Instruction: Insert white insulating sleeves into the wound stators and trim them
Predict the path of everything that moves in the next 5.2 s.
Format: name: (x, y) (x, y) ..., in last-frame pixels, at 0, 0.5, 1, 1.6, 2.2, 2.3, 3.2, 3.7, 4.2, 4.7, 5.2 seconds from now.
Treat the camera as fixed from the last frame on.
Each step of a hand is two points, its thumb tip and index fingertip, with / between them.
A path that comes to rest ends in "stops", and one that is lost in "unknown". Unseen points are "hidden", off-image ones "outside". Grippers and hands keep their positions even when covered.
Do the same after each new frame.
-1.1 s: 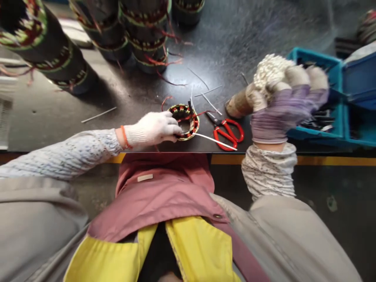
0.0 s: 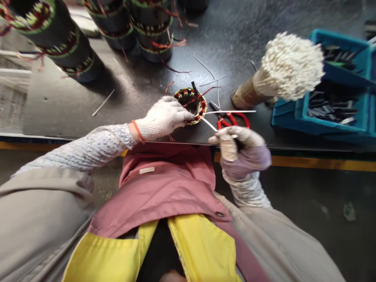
thin white sleeve: (230, 112) (230, 112) (230, 112) (230, 112) (230, 112) (230, 112) (230, 112) (230, 92) (226, 82) (229, 76) (231, 68)
thin white sleeve: (210, 125) (188, 154) (203, 136) (191, 125) (192, 120) (193, 120) (194, 137) (214, 129) (221, 120) (227, 113) (229, 108)
left hand: (187, 124)/(193, 118) (187, 123)/(192, 117) (186, 123)/(192, 114) (187, 120)/(192, 102) (189, 120)/(191, 123) (189, 121)/(192, 123) (168, 114)/(180, 117) (173, 125)/(184, 122) (177, 129)/(188, 125) (184, 130)/(191, 119) (187, 129)/(194, 116)
right hand: (229, 129)/(229, 127) (204, 134)/(203, 134) (205, 164)/(203, 163) (187, 136)/(184, 133) (189, 123)/(190, 129) (188, 122)/(190, 127) (271, 70)/(268, 70) (279, 30)/(282, 32) (315, 47)/(297, 59) (197, 170)/(196, 169) (196, 170)/(195, 169)

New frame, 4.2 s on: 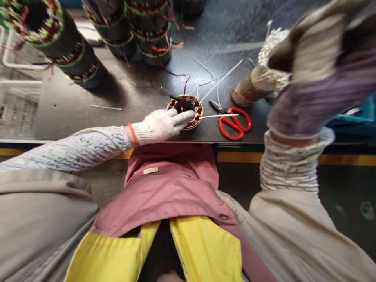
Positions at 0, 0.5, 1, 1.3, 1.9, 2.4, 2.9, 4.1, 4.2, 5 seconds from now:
wound stator ring: (184, 112) (188, 109) (190, 108) (191, 108) (190, 108) (189, 106) (190, 107) (190, 106) (190, 106) (185, 106)
thin white sleeve: (222, 80) (224, 74) (226, 66) stops
thin white sleeve: (219, 116) (225, 109) (227, 104) stops
thin white sleeve: hidden (195, 139) (193, 139) (192, 137) (191, 131) (192, 129) (191, 129) (190, 130) (192, 128) (192, 110)
left hand: (178, 128)/(188, 124) (184, 129)/(191, 118) (187, 128)/(194, 115) (188, 128)/(194, 114) (189, 124)/(193, 123) stops
right hand: (298, 40)/(283, 52) (199, 167)/(197, 166) (198, 168)/(197, 166) (194, 158)/(193, 157) (191, 133)/(192, 136) (188, 128)/(191, 133) (190, 131)/(192, 136) (187, 130)/(189, 135) (187, 127)/(190, 133) (200, 78)/(198, 98)

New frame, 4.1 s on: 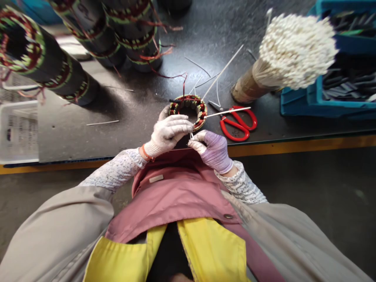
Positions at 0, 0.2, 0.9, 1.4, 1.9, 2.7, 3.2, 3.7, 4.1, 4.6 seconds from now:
wound stator ring: (189, 114) (189, 114) (184, 114) (180, 124) (176, 121) (175, 122) (173, 120) outside outside outside
red-handled scissors: (234, 121) (234, 121) (234, 121) (230, 125) (208, 148) (219, 136) (215, 132) (215, 125) (208, 129) (208, 129)
thin white sleeve: (192, 136) (193, 133) (191, 119) (200, 145) (200, 145) hidden hidden hidden hidden hidden
left hand: (188, 131)/(192, 131) (189, 132)/(192, 132) (189, 133)/(192, 130) (178, 141)/(180, 128) (175, 141)/(178, 130) (172, 149)/(181, 127) (183, 139)/(196, 127) outside (10, 58)/outside (19, 55)/outside
right hand: (188, 140)/(191, 143) (188, 135)/(191, 140) (195, 86)/(196, 107) (230, 131)/(231, 112) (204, 148)/(203, 133) (214, 134)/(213, 122) (209, 129)/(202, 121) (214, 123)/(214, 110) (182, 90)/(181, 77) unknown

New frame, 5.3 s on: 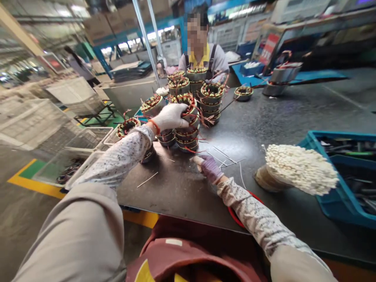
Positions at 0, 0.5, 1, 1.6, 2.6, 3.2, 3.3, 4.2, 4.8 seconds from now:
wound stator ring: (183, 106) (209, 108) (197, 190) (196, 191) (203, 186) (206, 184) stops
stack of wound stators: (187, 135) (207, 140) stops
thin white sleeve: hidden hidden hidden hidden (219, 201) (207, 219) (209, 221) stops
left hand: (187, 124)/(187, 114) (212, 128)/(212, 116) (198, 210)/(203, 197) unknown
right hand: (191, 156)/(192, 163) (209, 158)/(211, 167) (210, 211)/(210, 198) (251, 185)/(251, 183) (227, 223)/(226, 219) (213, 261)/(204, 252) (215, 264)/(205, 254) (216, 261)/(208, 251) (218, 261)/(210, 250)

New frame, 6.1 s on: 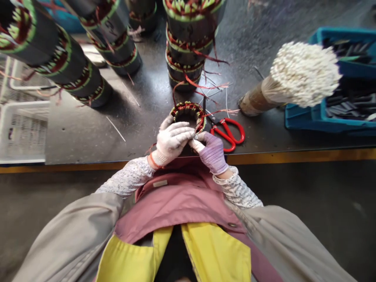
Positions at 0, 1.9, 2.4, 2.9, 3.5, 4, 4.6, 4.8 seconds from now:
wound stator ring: (188, 120) (211, 133) (195, 127) (196, 127) (196, 122) stops
thin white sleeve: (193, 138) hidden (240, 130) stops
thin white sleeve: hidden hidden (218, 163) (217, 161) (205, 159) (198, 146) (199, 143) (198, 147)
left hand: (190, 136)/(193, 136) (204, 146)/(215, 141) (191, 145)/(198, 132) (196, 144)/(200, 136) (196, 142)/(199, 132) (195, 139)/(198, 119) (197, 141)/(200, 139) (197, 141)/(200, 140)

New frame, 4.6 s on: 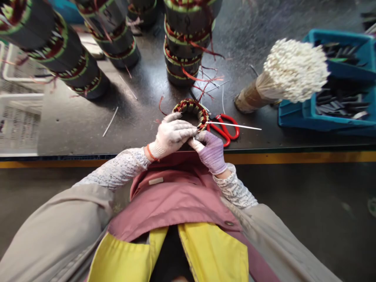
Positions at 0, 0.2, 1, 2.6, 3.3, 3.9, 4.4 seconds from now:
thin white sleeve: (235, 125) (235, 125) (235, 125) (230, 112) (234, 110) (232, 82) (233, 83)
thin white sleeve: (194, 137) (194, 141) (195, 138) (208, 140) (214, 139) (233, 113) (234, 114)
left hand: (193, 135)/(196, 134) (193, 135)/(196, 134) (194, 135)/(198, 133) (176, 130)/(183, 128) (179, 133)/(189, 129) (194, 135)/(197, 122) (192, 134)/(199, 119)
right hand: (189, 141)/(193, 146) (189, 141)/(194, 145) (191, 143)/(195, 147) (278, 87)/(286, 75) unknown

